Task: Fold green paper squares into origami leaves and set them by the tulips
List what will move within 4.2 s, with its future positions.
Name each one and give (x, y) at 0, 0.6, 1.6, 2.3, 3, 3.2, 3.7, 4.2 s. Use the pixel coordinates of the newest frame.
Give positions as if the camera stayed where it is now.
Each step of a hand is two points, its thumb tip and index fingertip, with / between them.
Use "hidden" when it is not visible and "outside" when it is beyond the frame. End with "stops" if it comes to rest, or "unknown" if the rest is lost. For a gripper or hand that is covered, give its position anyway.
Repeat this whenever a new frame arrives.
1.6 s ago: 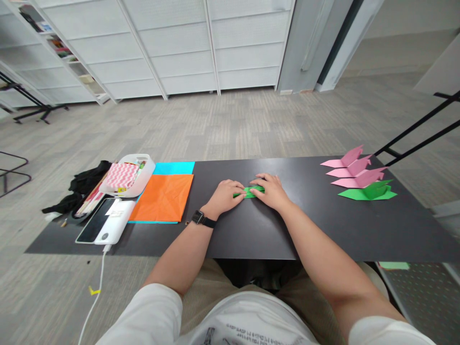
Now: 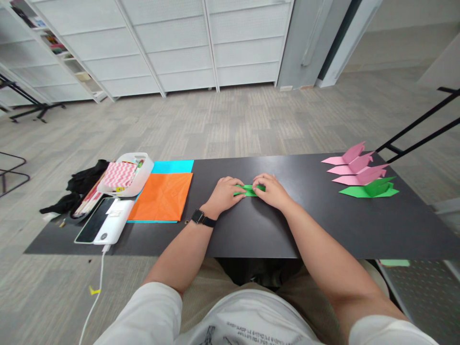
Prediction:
green origami paper leaf: (249, 191) (250, 190) (241, 179) (243, 181) (248, 182) (248, 184) stops
left hand: (245, 196)/(247, 194) (245, 191)/(247, 190) (240, 182)/(238, 183) (242, 185)/(241, 184) (247, 187)/(248, 183) (245, 186)/(247, 185) (245, 184)/(246, 184) (247, 187)/(247, 187)
right hand: (256, 189)/(253, 191) (252, 193)/(252, 191) (246, 188)/(249, 185) (250, 187)/(245, 185) (253, 187)/(248, 184) (254, 185)/(251, 173) (252, 187)/(249, 185) (253, 186)/(250, 179)

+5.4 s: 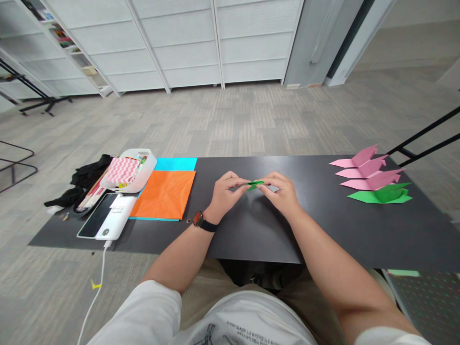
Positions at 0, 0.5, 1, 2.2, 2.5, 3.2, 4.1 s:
green origami paper leaf: (254, 184) (253, 189) (250, 194) stops
left hand: (250, 185)/(248, 185) (247, 188)/(252, 186) (248, 194)/(249, 187) (247, 191)/(251, 183) (248, 191)/(250, 182) (248, 192)/(249, 188) (244, 202)/(251, 197)
right hand: (258, 184)/(256, 185) (259, 187)/(253, 187) (255, 195)/(250, 189) (252, 192)/(247, 183) (252, 191)/(248, 182) (254, 191)/(249, 188) (261, 191)/(249, 191)

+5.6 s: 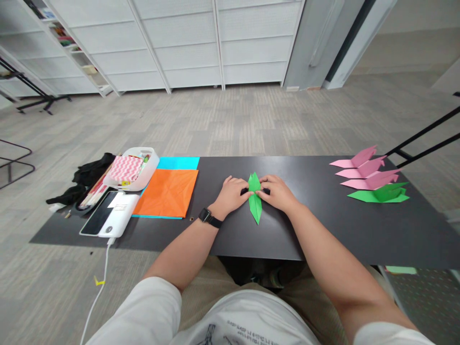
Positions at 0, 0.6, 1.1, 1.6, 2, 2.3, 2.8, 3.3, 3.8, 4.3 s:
green origami paper leaf: (255, 196) (255, 197) (255, 198) (255, 197) (255, 198) (254, 198) (255, 198) (254, 193) (253, 182) (257, 185)
left hand: (252, 193)/(250, 192) (250, 192)/(251, 187) (251, 192)/(250, 186) (252, 194)/(250, 188) (251, 194)/(249, 187) (251, 194)/(250, 186) (251, 194)/(250, 193) (244, 190)/(253, 188) (247, 184)/(250, 183) (253, 188)/(251, 180)
right hand: (257, 192)/(260, 195) (257, 192)/(257, 182) (256, 192)/(254, 184) (256, 193)/(254, 184) (258, 193)/(254, 182) (259, 193)/(257, 189) (259, 195)/(255, 193) (259, 189)/(253, 188) (263, 187)/(255, 177) (261, 188)/(257, 179)

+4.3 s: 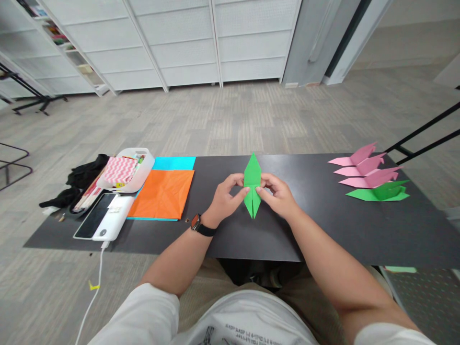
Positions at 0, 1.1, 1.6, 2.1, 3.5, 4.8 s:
green origami paper leaf: (252, 186) (251, 194) (254, 193) (253, 196) (255, 189) (251, 180)
left hand: (248, 189)/(246, 181) (248, 187)/(247, 180) (253, 189)/(250, 189) (253, 190)/(251, 192) (250, 189)/(248, 189) (246, 185)/(242, 180)
right hand: (257, 189)/(253, 180) (256, 187)/(252, 177) (257, 187)/(254, 189) (257, 189)/(255, 191) (261, 181)/(261, 183) (257, 186)/(260, 180)

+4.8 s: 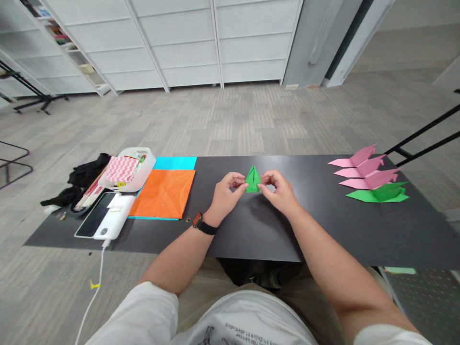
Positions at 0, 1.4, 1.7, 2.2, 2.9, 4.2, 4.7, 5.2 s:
green origami paper leaf: (252, 180) (251, 179) (250, 179) (248, 179) (251, 193) (250, 190) (252, 199) (251, 201)
left hand: (247, 185)/(243, 180) (243, 181)/(243, 182) (242, 181)/(243, 183) (240, 179)/(241, 183) (245, 184)/(246, 183) (250, 192)/(251, 191) (247, 184)/(243, 188) (238, 175)/(236, 180)
right hand: (258, 186)/(260, 180) (256, 185)/(257, 187) (256, 186)/(257, 188) (263, 185)/(254, 177) (256, 190)/(256, 190) (256, 187)/(255, 189) (254, 190)/(253, 194) (253, 193)/(254, 197)

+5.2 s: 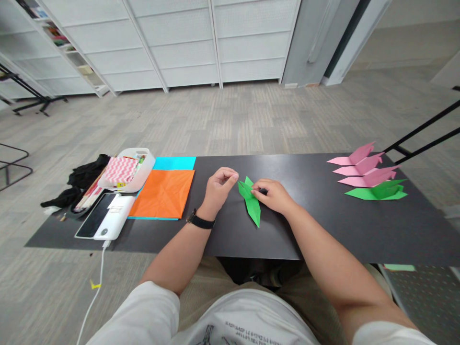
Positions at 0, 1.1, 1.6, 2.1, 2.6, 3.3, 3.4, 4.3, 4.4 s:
left hand: (237, 175)/(235, 180) (245, 184)/(242, 185) (247, 184)/(244, 182) (237, 175)/(235, 178) (246, 185)/(244, 184) (249, 192)/(250, 186) stops
right hand: (253, 192)/(253, 196) (252, 189)/(254, 193) (254, 189)/(255, 192) (253, 192)/(254, 195) (258, 180)/(255, 180) (264, 180)/(259, 176) (264, 179)/(259, 176) (263, 180)/(262, 181) (263, 181)/(260, 181)

